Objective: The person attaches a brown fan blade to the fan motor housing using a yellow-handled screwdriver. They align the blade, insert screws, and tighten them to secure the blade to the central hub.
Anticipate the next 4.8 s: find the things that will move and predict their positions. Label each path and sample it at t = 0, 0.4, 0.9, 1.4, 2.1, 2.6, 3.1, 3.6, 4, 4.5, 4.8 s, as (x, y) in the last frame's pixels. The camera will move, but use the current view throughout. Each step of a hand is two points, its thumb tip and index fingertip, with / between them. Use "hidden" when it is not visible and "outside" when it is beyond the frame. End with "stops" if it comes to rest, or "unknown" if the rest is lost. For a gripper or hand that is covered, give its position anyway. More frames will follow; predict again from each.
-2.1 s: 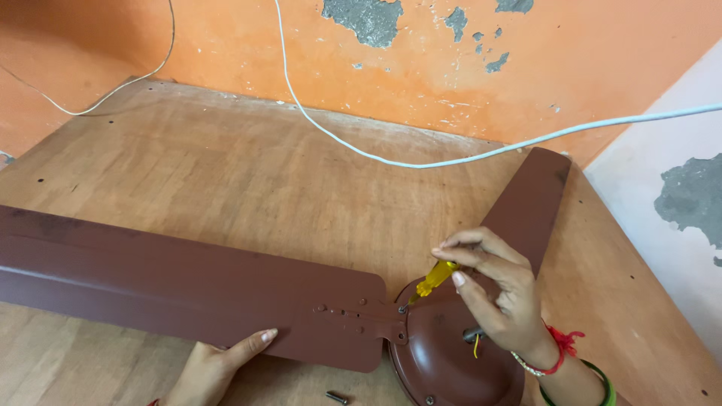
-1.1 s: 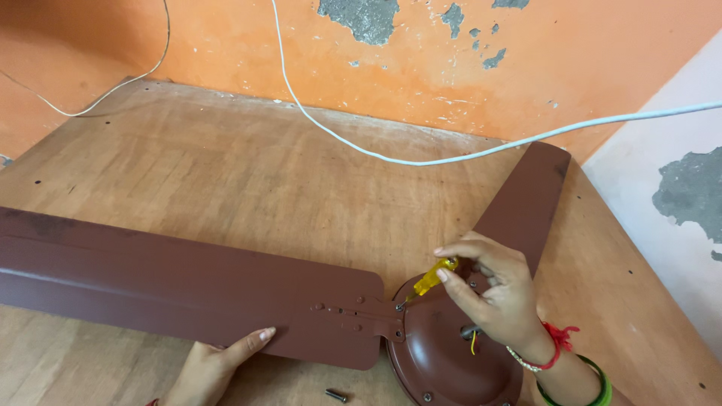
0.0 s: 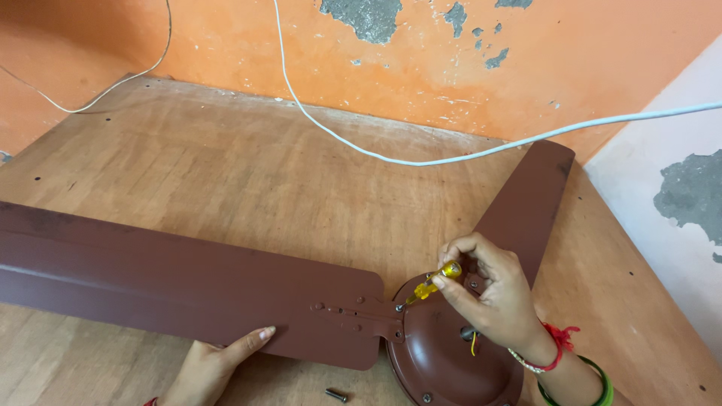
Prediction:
right hand: (439, 279)/(449, 267) (440, 272)/(451, 266) (436, 274)/(419, 248) (441, 271)/(432, 253) (436, 272)/(435, 244) (433, 273)/(429, 245) (438, 273)/(431, 240) (437, 274)/(430, 240) (438, 274)/(432, 240) (435, 275)/(430, 240) (439, 272)/(423, 250)

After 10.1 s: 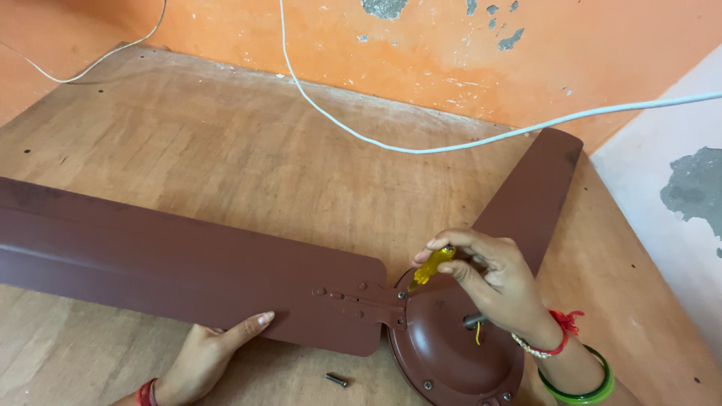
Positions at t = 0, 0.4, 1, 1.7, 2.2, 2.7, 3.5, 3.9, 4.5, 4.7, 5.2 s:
yellow-handled screwdriver: (430, 267) (434, 261) (433, 266) (434, 267) (435, 267) (431, 263) (434, 265) (442, 262) (461, 260) (459, 263) (449, 263)
metal screw: (337, 380) (337, 380) (337, 380) (337, 380) (337, 380) (337, 380) (337, 380) (337, 380) (337, 380) (369, 362) (414, 386)
brown fan blade: (175, 265) (175, 265) (173, 264) (172, 263) (173, 262) (170, 265) (172, 261) (171, 261) (217, 251) stops
left hand: (263, 316)/(272, 303) (262, 317)/(274, 305) (262, 317)/(274, 306) (263, 317)/(273, 303) (263, 315)/(274, 302) (263, 316)/(273, 303) (263, 316)/(273, 304) (264, 315)/(273, 303) (309, 371)/(325, 328) (345, 372)/(367, 354) (380, 386)/(394, 380)
right hand: (443, 260)/(430, 244) (447, 258)/(436, 237) (438, 269)/(439, 242) (438, 266)/(440, 254) (436, 266)/(443, 252) (449, 263)/(423, 218) (441, 263)/(428, 237) (450, 258)/(442, 228) (457, 264)/(468, 236) (456, 264)/(460, 242) (437, 267)/(440, 237)

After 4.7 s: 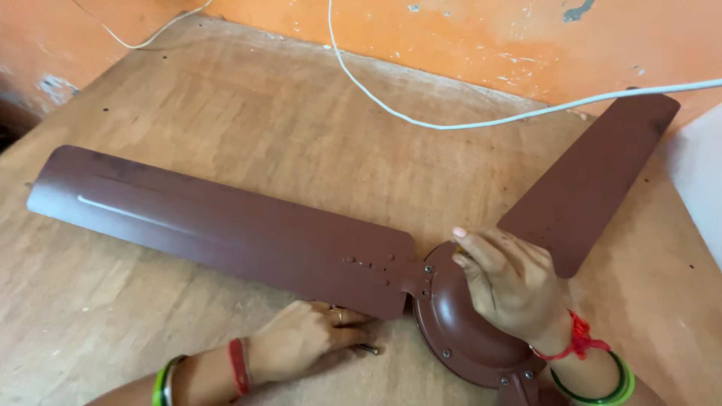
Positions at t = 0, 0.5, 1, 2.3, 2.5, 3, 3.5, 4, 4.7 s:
yellow-handled screwdriver: (461, 250) (451, 251) (446, 257) hidden hidden hidden hidden hidden hidden
metal screw: (368, 348) (414, 373) (423, 299) (430, 297) (430, 293) (423, 293) (423, 290) (422, 295) hidden
brown fan blade: (223, 231) (223, 231) (223, 231) (201, 255) (203, 251) (206, 230) (198, 245) stops
left hand: (347, 356)/(369, 339) (382, 371)/(395, 365) (406, 302)/(418, 288) (375, 315)/(396, 272) (375, 318)/(404, 280) (375, 319)/(401, 280) (377, 321)/(402, 278) (374, 321)/(402, 284) (372, 320)/(388, 281)
right hand: (459, 252)/(462, 229) (439, 255)/(442, 224) (440, 259)/(441, 226) (426, 296)/(415, 289) (422, 294)/(428, 289) (422, 296)/(426, 292) (420, 293)/(428, 290) (418, 296)/(424, 292) (419, 301)/(413, 291)

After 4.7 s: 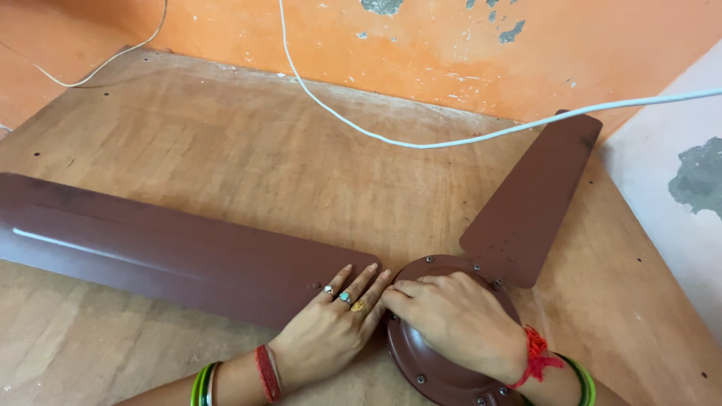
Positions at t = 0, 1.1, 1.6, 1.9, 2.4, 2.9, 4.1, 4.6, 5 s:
yellow-handled screwdriver: hidden hidden hidden hidden hidden hidden (436, 253) (451, 271) (435, 279)
left hand: (364, 331)/(380, 292) (369, 331)/(385, 287) (366, 330)/(385, 285) (366, 329)/(386, 285) (368, 329)/(385, 284) (367, 328)/(385, 284) (364, 330)/(385, 286) (366, 335)/(386, 293) (360, 344)/(383, 309)
right hand: (409, 312)/(404, 302) (393, 326)/(398, 308) (402, 322)/(402, 306) (408, 319)/(398, 308) (393, 329)/(393, 296) (402, 319)/(400, 303) (449, 261)/(455, 226) (450, 279)/(471, 239) (431, 294)/(441, 254)

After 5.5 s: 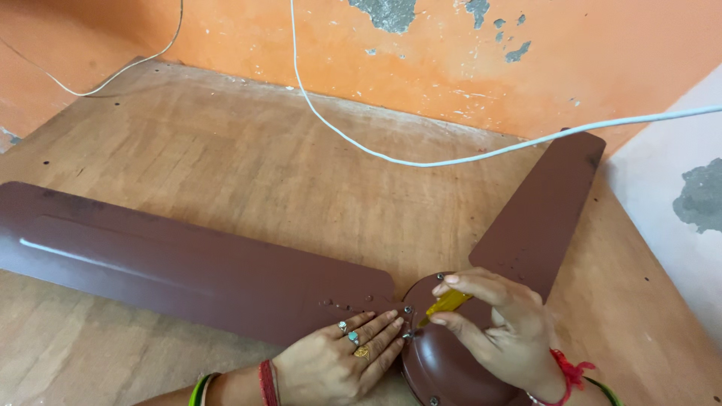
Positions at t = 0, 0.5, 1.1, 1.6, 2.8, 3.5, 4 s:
right hand: (438, 318)/(447, 279) (445, 315)/(451, 278) (435, 316)/(441, 282) (458, 310)/(445, 285) (455, 309)/(445, 280) (453, 317)/(444, 285) (445, 313)/(440, 284)

